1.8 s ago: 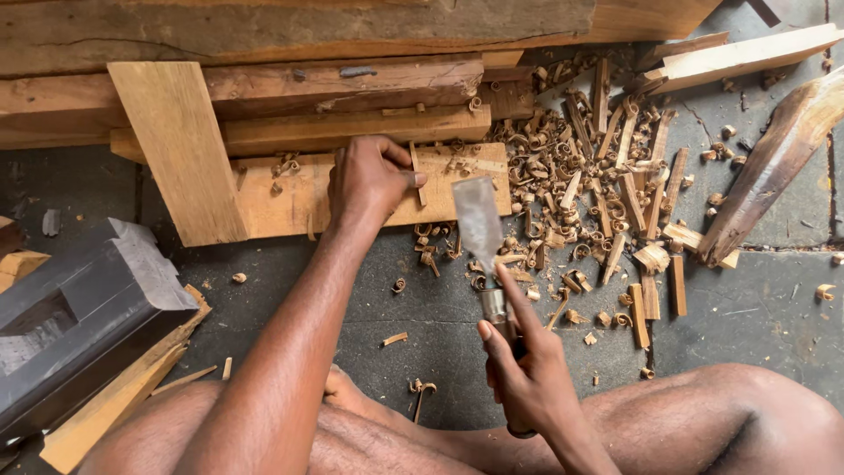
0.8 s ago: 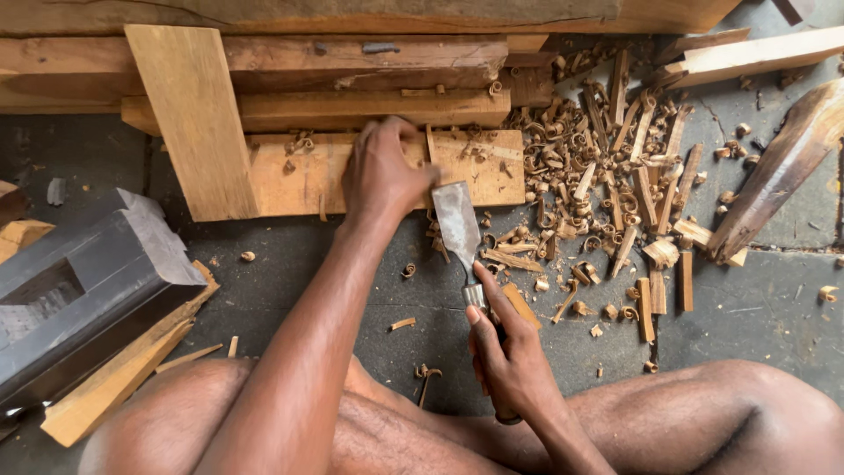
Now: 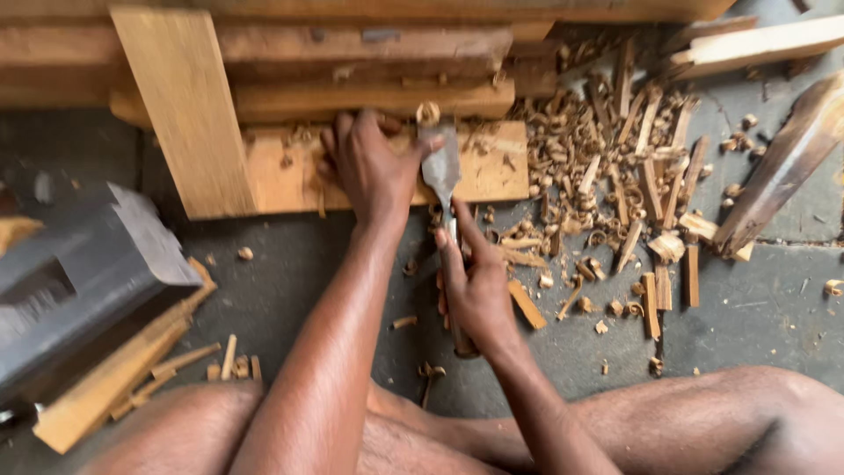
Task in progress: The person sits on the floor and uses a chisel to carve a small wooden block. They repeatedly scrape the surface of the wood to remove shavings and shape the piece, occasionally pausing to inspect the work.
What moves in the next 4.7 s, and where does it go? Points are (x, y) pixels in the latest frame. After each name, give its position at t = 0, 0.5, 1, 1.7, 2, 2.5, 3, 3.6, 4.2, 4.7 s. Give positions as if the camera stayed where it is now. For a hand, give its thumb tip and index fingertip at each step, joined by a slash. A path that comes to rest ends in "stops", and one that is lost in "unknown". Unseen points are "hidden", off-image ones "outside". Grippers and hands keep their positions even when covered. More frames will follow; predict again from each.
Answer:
wide chisel with dark wooden handle: (448, 222) (549, 225) (483, 284) (507, 278) (511, 276) (519, 269) (520, 269) (500, 267) (478, 280) (483, 281)
small thin wooden stick: (438, 148) (438, 148) (435, 148) (435, 178) (429, 186) (444, 185) (444, 191) (431, 152) (433, 139) (438, 140)
left hand: (443, 142)/(391, 134) (425, 133)/(403, 136) (445, 143)/(418, 142) (437, 182)/(430, 139) (429, 176)/(415, 142) (429, 183)/(439, 169) (433, 188)/(433, 181) (439, 158)/(424, 157) (444, 137)/(425, 136) (441, 145)/(425, 134)
right hand: (445, 238)/(462, 195) (536, 254)/(554, 206) (477, 313)/(490, 256) (498, 305)/(515, 252) (504, 303)/(521, 248) (509, 296)/(527, 246) (512, 296)/(531, 241) (480, 307)/(514, 258) (469, 323)/(490, 272) (473, 321)/(494, 268)

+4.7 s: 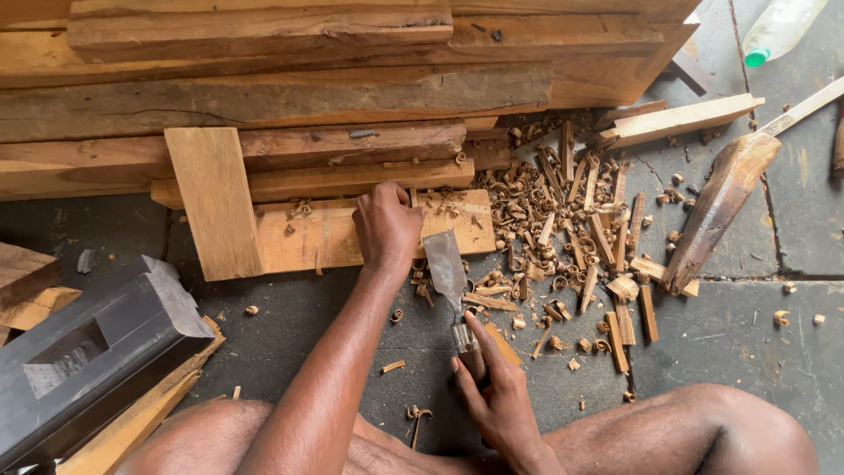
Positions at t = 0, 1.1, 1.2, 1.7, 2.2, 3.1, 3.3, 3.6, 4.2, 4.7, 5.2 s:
wide chisel with dark wooden handle: (462, 326) (450, 321) (452, 321) (443, 281) (488, 268) (479, 311) (458, 305) (449, 302) (442, 283) (452, 267) (507, 313)
left hand: (418, 212)/(405, 203) (447, 276)/(392, 189) (451, 277)/(381, 192) (446, 230)/(375, 201) (411, 192)/(376, 186) (412, 214)/(405, 204) (404, 209)/(407, 208) (404, 206)/(405, 211) (433, 229)/(399, 229) (409, 185)/(397, 194) (406, 209)/(408, 207)
right hand: (456, 364)/(470, 313) (447, 351)/(457, 300) (449, 349)/(459, 300) (439, 315)/(452, 270) (465, 293)/(494, 252) (471, 343)/(488, 291) (450, 331)/(468, 281) (443, 326)/(459, 276) (439, 308)/(449, 260) (432, 292)/(462, 252) (499, 342)/(518, 297)

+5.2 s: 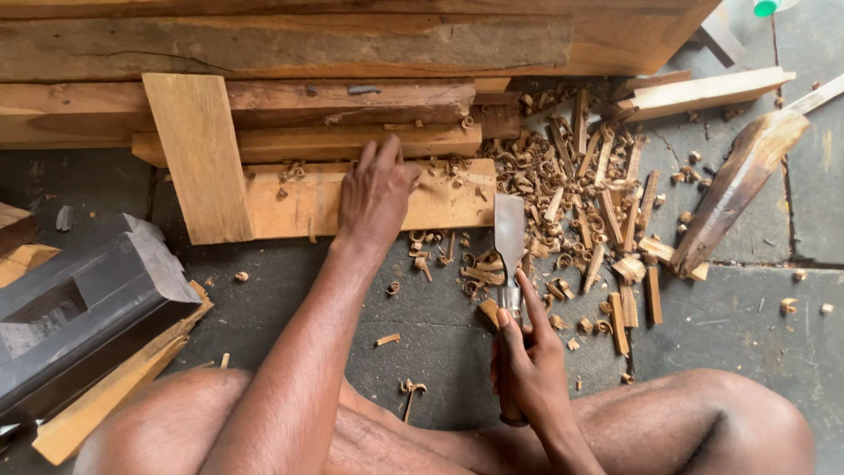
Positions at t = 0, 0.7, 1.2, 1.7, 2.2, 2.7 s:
wide chisel with dark wooden handle: (510, 290) (464, 304) (454, 300) (449, 303) (448, 286) (425, 238)
left hand: (408, 179)/(411, 177) (417, 207)/(405, 211) (418, 192)/(396, 194) (426, 197)/(396, 193) (443, 230)/(401, 212) (420, 178)/(397, 181)
right hand: (501, 319)/(522, 274) (457, 339)/(473, 285) (449, 332)/(463, 278) (443, 327)/(456, 278) (444, 310)/(458, 265) (419, 256)/(441, 216)

